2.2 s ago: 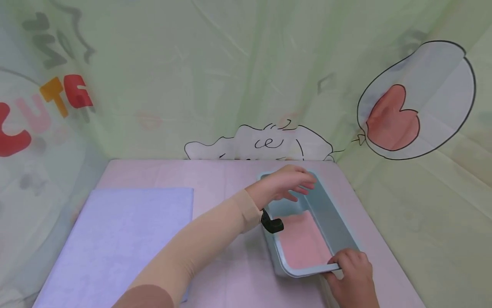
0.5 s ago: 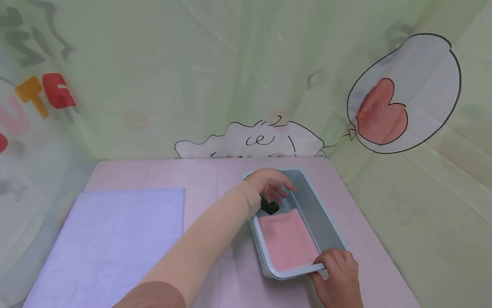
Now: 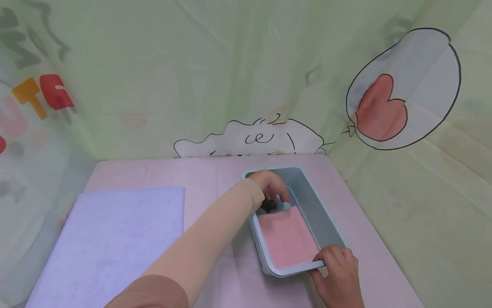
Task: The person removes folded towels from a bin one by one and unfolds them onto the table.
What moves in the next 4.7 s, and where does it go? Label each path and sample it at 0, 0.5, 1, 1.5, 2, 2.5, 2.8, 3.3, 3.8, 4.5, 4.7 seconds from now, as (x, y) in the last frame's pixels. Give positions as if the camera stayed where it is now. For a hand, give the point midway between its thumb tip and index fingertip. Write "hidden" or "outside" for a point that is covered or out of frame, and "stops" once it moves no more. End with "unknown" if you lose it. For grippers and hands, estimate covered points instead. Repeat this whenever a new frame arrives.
pink towel: (288, 238) (288, 238) (288, 238) (289, 237) (289, 237) (288, 237) (288, 236) (288, 235) (289, 232) (286, 218) (286, 214)
left hand: (299, 201) (295, 209) (289, 213) (286, 215) (284, 214) (293, 213) (296, 214) (301, 213) (302, 210) (304, 200) (304, 195)

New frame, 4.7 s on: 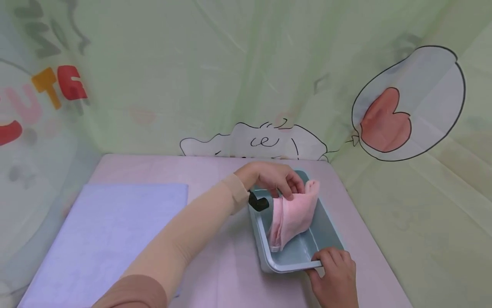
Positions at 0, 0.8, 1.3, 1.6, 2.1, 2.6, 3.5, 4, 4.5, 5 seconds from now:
pink towel: (293, 215) (289, 200) (277, 198) (266, 201) (256, 212) (245, 222) (232, 246) (226, 244) (224, 240) (223, 239)
light blue plastic bin: (297, 222) (298, 218) (301, 214) (304, 213) (307, 211) (310, 208) (317, 207) (324, 208) (329, 208) (333, 209)
left hand: (308, 199) (300, 183) (290, 178) (280, 184) (268, 196) (258, 204) (243, 227) (235, 226) (224, 218) (219, 216)
right hand: (322, 264) (322, 260) (324, 256) (326, 255) (329, 253) (334, 249) (341, 247) (348, 248) (353, 249) (360, 249)

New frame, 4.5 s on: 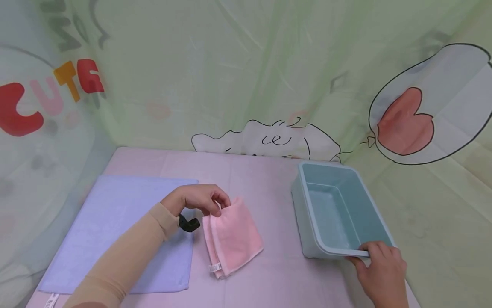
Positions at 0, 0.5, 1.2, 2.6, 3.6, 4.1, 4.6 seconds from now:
pink towel: (233, 238) (231, 237) (229, 233) (228, 226) stops
light blue plastic bin: (341, 211) (346, 212) (352, 212) (357, 211) stops
left hand: (234, 216) (228, 213) (226, 209) (231, 199) (222, 189) (214, 206) (211, 220)
right hand: (366, 255) (373, 255) (381, 256) (385, 251) (344, 229) (297, 204) (266, 192)

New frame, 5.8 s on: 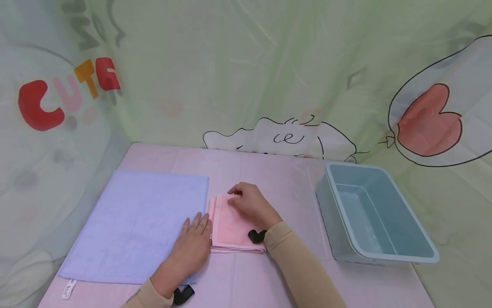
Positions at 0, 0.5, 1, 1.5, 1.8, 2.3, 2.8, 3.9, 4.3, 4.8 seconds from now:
pink towel: (238, 224) (238, 224) (239, 224) (240, 225) (241, 225) (246, 225) (251, 225) (262, 226) stops
right hand: (240, 197) (244, 198) (252, 199) (265, 202) (273, 203) (290, 205) (304, 203) (316, 194) (315, 191) (294, 189)

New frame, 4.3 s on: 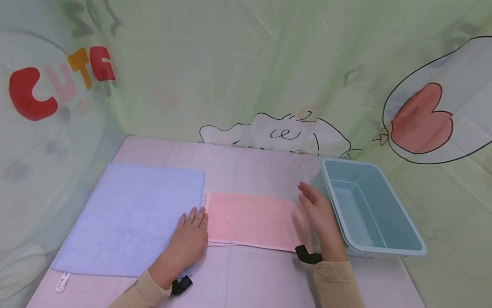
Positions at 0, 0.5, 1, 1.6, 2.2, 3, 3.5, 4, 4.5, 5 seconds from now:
left hand: (218, 224) (227, 229) (239, 243) (246, 259) (245, 250) unknown
right hand: (311, 187) (290, 184) (282, 193) (283, 200) (286, 202) (287, 206) (289, 210) (290, 214) (289, 221) (285, 227)

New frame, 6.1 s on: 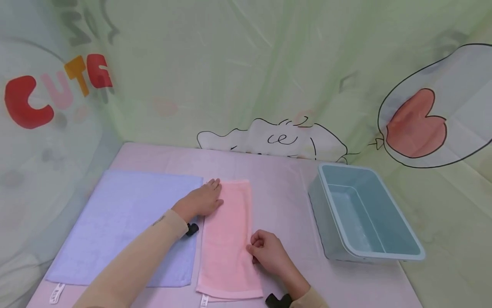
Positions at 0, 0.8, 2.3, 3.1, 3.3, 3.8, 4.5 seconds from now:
right hand: (259, 246) (263, 246) (215, 224) (222, 219) (226, 218) (237, 213) (260, 212)

